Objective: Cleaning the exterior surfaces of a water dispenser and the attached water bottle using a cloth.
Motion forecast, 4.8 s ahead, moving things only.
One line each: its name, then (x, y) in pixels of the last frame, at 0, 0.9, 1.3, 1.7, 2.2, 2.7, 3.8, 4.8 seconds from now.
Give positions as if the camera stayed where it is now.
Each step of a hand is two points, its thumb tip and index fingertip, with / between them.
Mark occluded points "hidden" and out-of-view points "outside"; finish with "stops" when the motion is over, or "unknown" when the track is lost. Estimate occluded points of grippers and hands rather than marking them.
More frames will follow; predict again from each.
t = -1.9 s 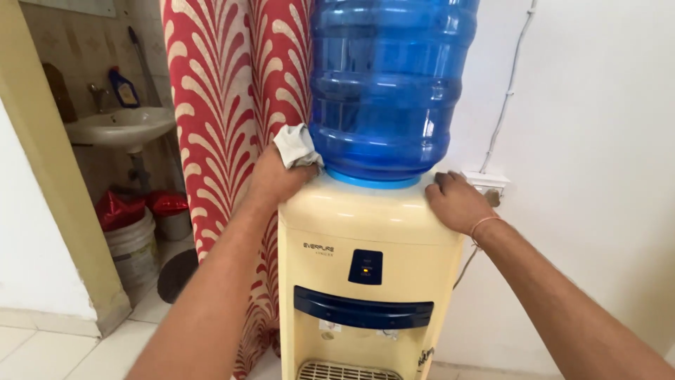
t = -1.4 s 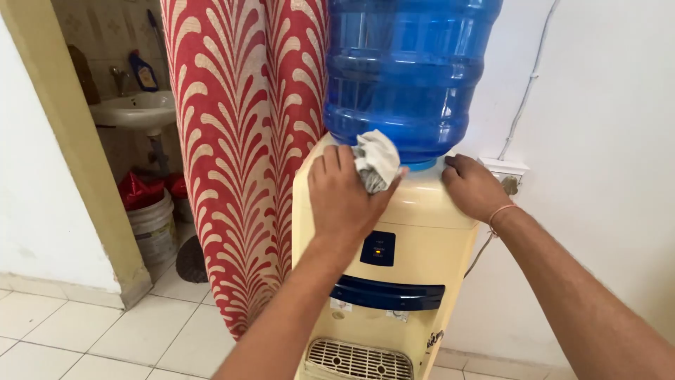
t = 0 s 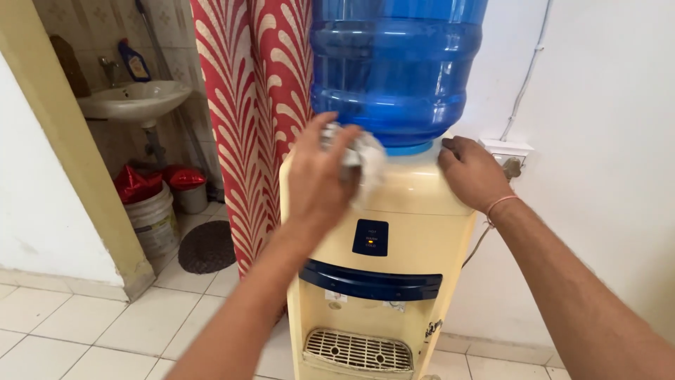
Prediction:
crumpled white-grey cloth: (356, 160) (376, 167) (355, 166) (325, 145) (350, 239) (395, 226) (321, 150) (315, 130)
left hand: (352, 163)/(349, 132) (394, 178)/(379, 151) (363, 180)/(353, 154) (336, 149)/(320, 131) (353, 267)/(356, 249) (404, 254)/(409, 238) (336, 157)/(323, 132) (323, 139)/(302, 119)

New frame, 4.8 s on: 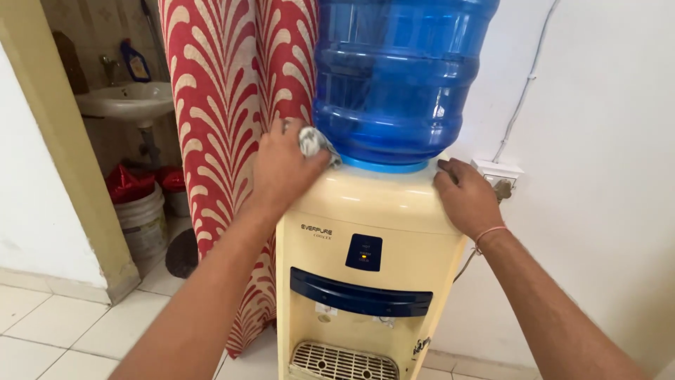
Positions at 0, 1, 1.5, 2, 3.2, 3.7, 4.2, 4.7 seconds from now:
crumpled white-grey cloth: (315, 145) (434, 166) (444, 179) (433, 220) (340, 229) (409, 176) (419, 175) (431, 222)
left hand: (323, 154)/(302, 134) (337, 196)/(321, 165) (328, 158)/(315, 143) (327, 153)/(303, 133) (323, 149)/(305, 141) (322, 150)/(306, 140) (323, 153)/(312, 142) (326, 151)/(312, 142)
right hand: (442, 174)/(441, 164) (420, 176)/(447, 162) (439, 191)/(447, 167) (419, 223)/(445, 224) (321, 243)/(328, 243) (391, 190)/(407, 178) (410, 181)/(427, 170) (412, 232)/(432, 214)

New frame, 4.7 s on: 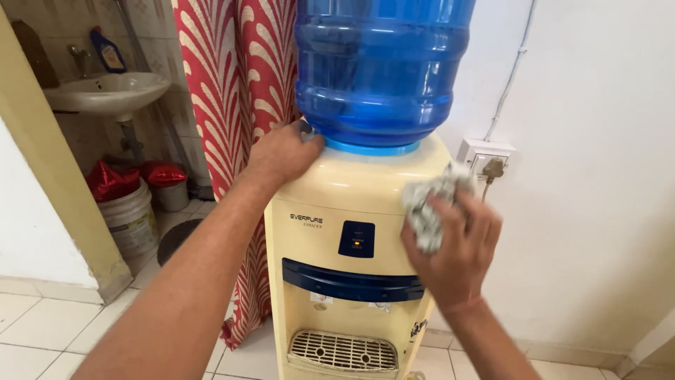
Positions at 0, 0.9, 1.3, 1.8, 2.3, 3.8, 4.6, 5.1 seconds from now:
crumpled white-grey cloth: (432, 207) (384, 279) (287, 249) (395, 240) (433, 154) (428, 262) (429, 243) (370, 156)
left hand: (318, 135)/(303, 126) (317, 135)/(301, 130) (316, 134)/(301, 128) (318, 136)/(301, 126) (316, 135)/(301, 126) (320, 156)/(320, 146) (316, 156)/(317, 143) (356, 211)/(315, 132)
right hand: (412, 218)/(433, 198) (390, 296)/(376, 277) (279, 275)/(263, 254) (402, 250)/(383, 228) (424, 153)/(436, 143) (416, 278)/(430, 253) (419, 258)/(426, 235) (362, 160)/(371, 143)

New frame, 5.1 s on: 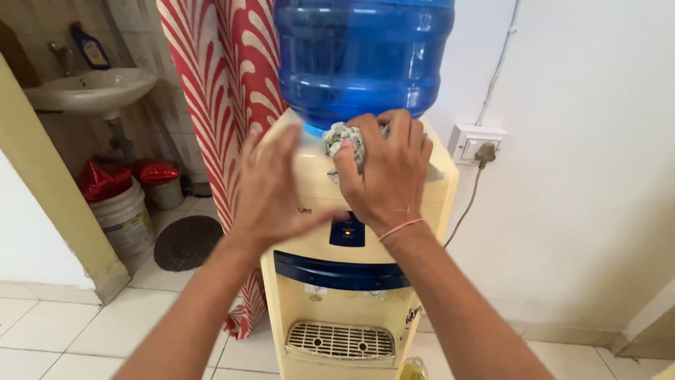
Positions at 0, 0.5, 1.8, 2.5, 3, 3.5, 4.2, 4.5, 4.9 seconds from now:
crumpled white-grey cloth: (350, 146) (315, 143) (327, 151) (250, 204) (264, 170) (331, 188) (290, 117) (349, 154) (381, 161)
left hand: (338, 204)/(292, 122) (324, 158)/(292, 114) (340, 162)/(319, 125) (283, 220)/(232, 202) (285, 183)/(239, 168) (336, 196)/(316, 176) (302, 135)/(270, 94) (354, 177)/(334, 126) (383, 200)/(380, 90)
right hand: (342, 151)/(351, 132) (359, 136)/(360, 128) (401, 142)/(408, 145) (403, 142)/(408, 145) (402, 141)/(407, 145) (403, 142)/(406, 146) (406, 142)/(410, 146) (404, 146)/(408, 147) (356, 195)/(381, 138)

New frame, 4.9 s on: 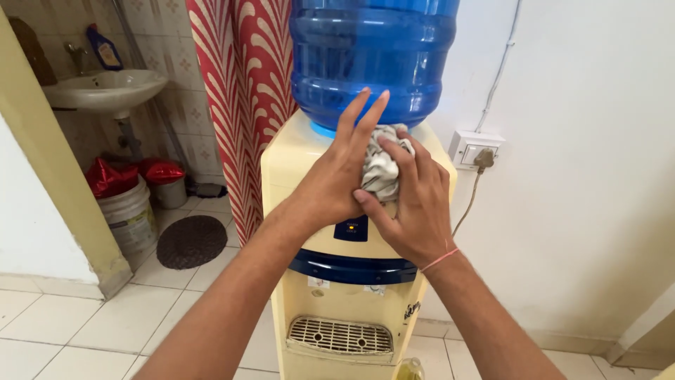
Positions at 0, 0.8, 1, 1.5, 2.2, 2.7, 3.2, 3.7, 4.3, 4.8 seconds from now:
crumpled white-grey cloth: (384, 160) (422, 141) (422, 145) (386, 247) (386, 250) (262, 240) (394, 259) (434, 250) (437, 207) (296, 226)
left hand: (385, 198)/(385, 94) (290, 126)/(276, 130) (308, 129)/(278, 108) (317, 133)/(309, 124) (317, 134)/(298, 128) stops
right hand: (360, 192)/(384, 139) (412, 143)/(437, 119) (412, 144)/(431, 116) (366, 263)/(397, 226) (371, 256)/(399, 227) (275, 255)/(278, 214) (382, 263)/(407, 235) (414, 248)/(453, 232) (406, 205)/(458, 188) (288, 243)/(274, 214)

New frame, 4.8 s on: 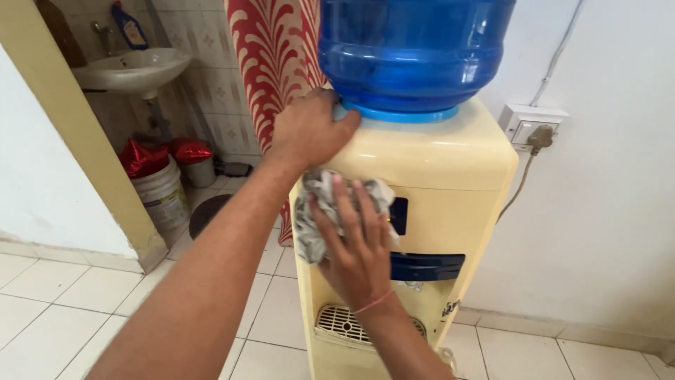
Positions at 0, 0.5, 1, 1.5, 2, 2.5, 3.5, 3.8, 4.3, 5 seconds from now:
crumpled white-grey cloth: (335, 213) (307, 277) (377, 248) (405, 161) (404, 130) (332, 98) (345, 96) (379, 127) (354, 114) (438, 145)
left hand: (355, 109)/(336, 104) (349, 112)/(332, 105) (350, 110)/(333, 98) (349, 107)/(328, 99) (421, 227)/(388, 103) (352, 105)/(325, 83) (357, 109)/(318, 56) (396, 135)/(353, 91) (375, 120)/(341, 96) (444, 167)/(433, 111)
right hand: (326, 231)/(312, 201) (295, 303)/(281, 283) (374, 257)/(387, 225) (402, 181)/(423, 129) (386, 148)/(414, 119) (457, 128)/(468, 121) (453, 126)/(463, 125) (458, 128)/(470, 126) (456, 130)/(467, 129) (470, 125)/(472, 107)

